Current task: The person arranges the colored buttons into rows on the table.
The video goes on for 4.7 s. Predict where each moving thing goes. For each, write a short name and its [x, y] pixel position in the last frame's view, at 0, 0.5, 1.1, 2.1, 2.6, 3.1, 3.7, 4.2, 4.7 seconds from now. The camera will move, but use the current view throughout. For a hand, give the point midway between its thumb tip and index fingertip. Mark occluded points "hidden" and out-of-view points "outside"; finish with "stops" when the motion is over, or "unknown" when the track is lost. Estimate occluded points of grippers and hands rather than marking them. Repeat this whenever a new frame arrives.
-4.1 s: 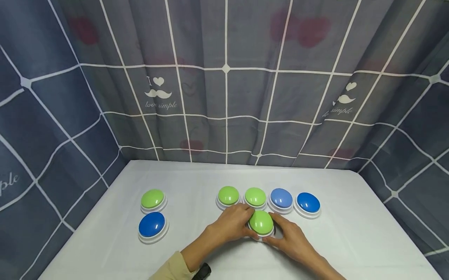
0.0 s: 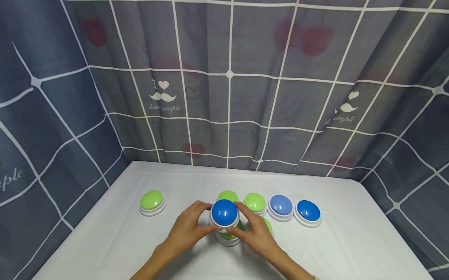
blue dome button with white base: [224, 214] [268, 217] [289, 224] [288, 231] stops
left hand: [215, 221] [261, 221] [281, 230] [280, 239] [280, 237] [261, 219] [170, 198] [140, 207] [145, 209]
right hand: [228, 218] [276, 221] [296, 231] [295, 238] [294, 237] [277, 218] [198, 202] [162, 207] [159, 207]

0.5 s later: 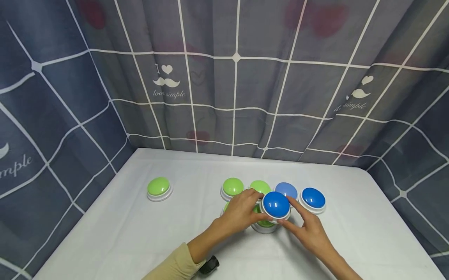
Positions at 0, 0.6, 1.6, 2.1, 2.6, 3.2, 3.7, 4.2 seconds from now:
blue dome button with white base: [276, 206] [296, 214] [295, 220] stops
left hand: [267, 210] [286, 218] [285, 227] [285, 225] [267, 208] [176, 186] [146, 194] [151, 197]
right hand: [282, 210] [301, 220] [300, 227] [299, 226] [283, 207] [204, 190] [168, 195] [164, 195]

